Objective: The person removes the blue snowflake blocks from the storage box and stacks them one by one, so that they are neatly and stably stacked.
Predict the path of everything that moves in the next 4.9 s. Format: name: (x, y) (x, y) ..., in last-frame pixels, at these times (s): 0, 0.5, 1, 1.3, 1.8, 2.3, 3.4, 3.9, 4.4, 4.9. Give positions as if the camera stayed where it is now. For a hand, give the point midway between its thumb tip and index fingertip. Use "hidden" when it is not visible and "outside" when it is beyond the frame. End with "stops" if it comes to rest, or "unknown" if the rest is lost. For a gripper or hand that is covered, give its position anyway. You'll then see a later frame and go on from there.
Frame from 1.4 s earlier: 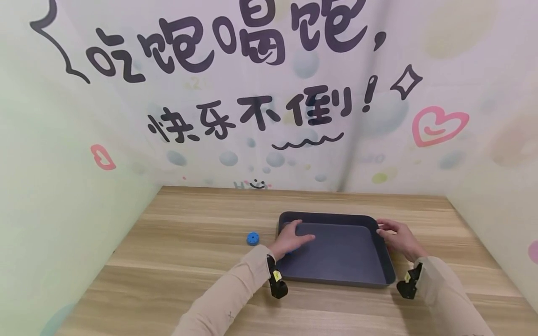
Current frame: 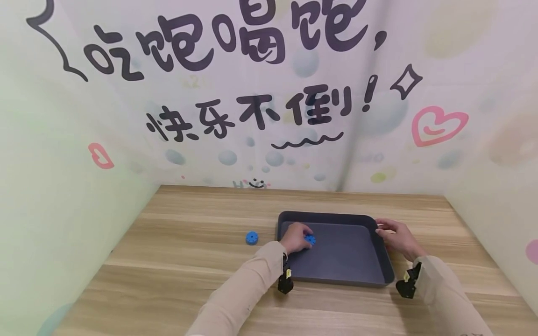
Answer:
blue snowflake block: (310, 240) (310, 240) (311, 240) (310, 237) (302, 234) (279, 226) (251, 233) stops
left hand: (311, 240) (311, 241) (312, 241) (311, 238) (302, 234) (280, 226) (252, 232) (252, 235) (253, 234) (264, 228)

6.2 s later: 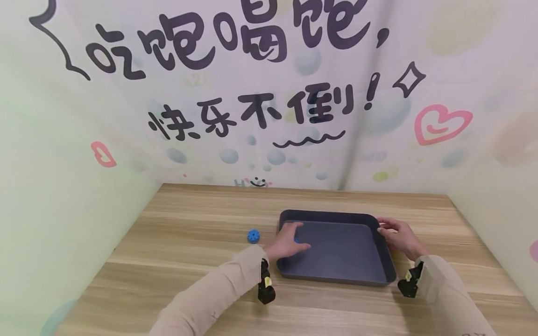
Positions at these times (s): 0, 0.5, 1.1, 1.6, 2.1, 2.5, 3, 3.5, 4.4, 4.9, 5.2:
blue snowflake block: (290, 246) (295, 245) (301, 243) (307, 244) (310, 241) (311, 240) (311, 238) (303, 235) (259, 226) (254, 231) (253, 232)
blue snowflake block: (295, 244) (299, 245) (303, 246) (310, 246) (314, 243) stops
left hand: (305, 234) (308, 241) (303, 242) (306, 243) (313, 241) (315, 241) (315, 239) (305, 236) (262, 227) (256, 233) (256, 233)

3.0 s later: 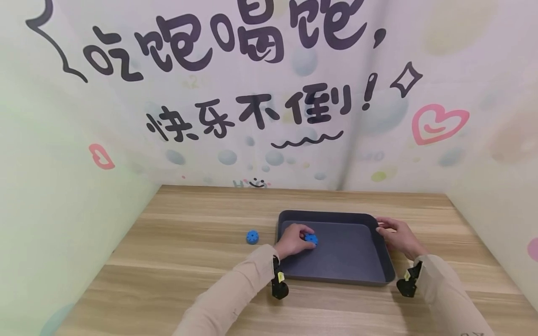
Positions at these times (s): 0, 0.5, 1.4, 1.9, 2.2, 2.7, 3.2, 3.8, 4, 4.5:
blue snowflake block: (309, 238) (301, 236) (257, 227) (252, 232) stops
left hand: (313, 240) (303, 236) (260, 227) (255, 233) (254, 234) (255, 234) (255, 234) (262, 227) (270, 226) (299, 230)

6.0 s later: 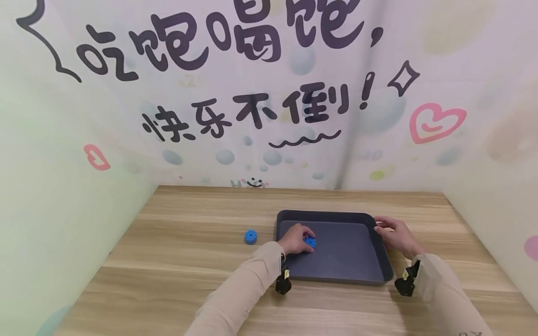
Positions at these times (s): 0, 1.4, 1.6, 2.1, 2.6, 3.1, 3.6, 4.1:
blue snowflake block: (310, 242) (310, 245) (306, 243) (288, 236) (262, 229) (251, 231) stops
left hand: (313, 244) (312, 247) (308, 245) (290, 238) (267, 230) (255, 232) stops

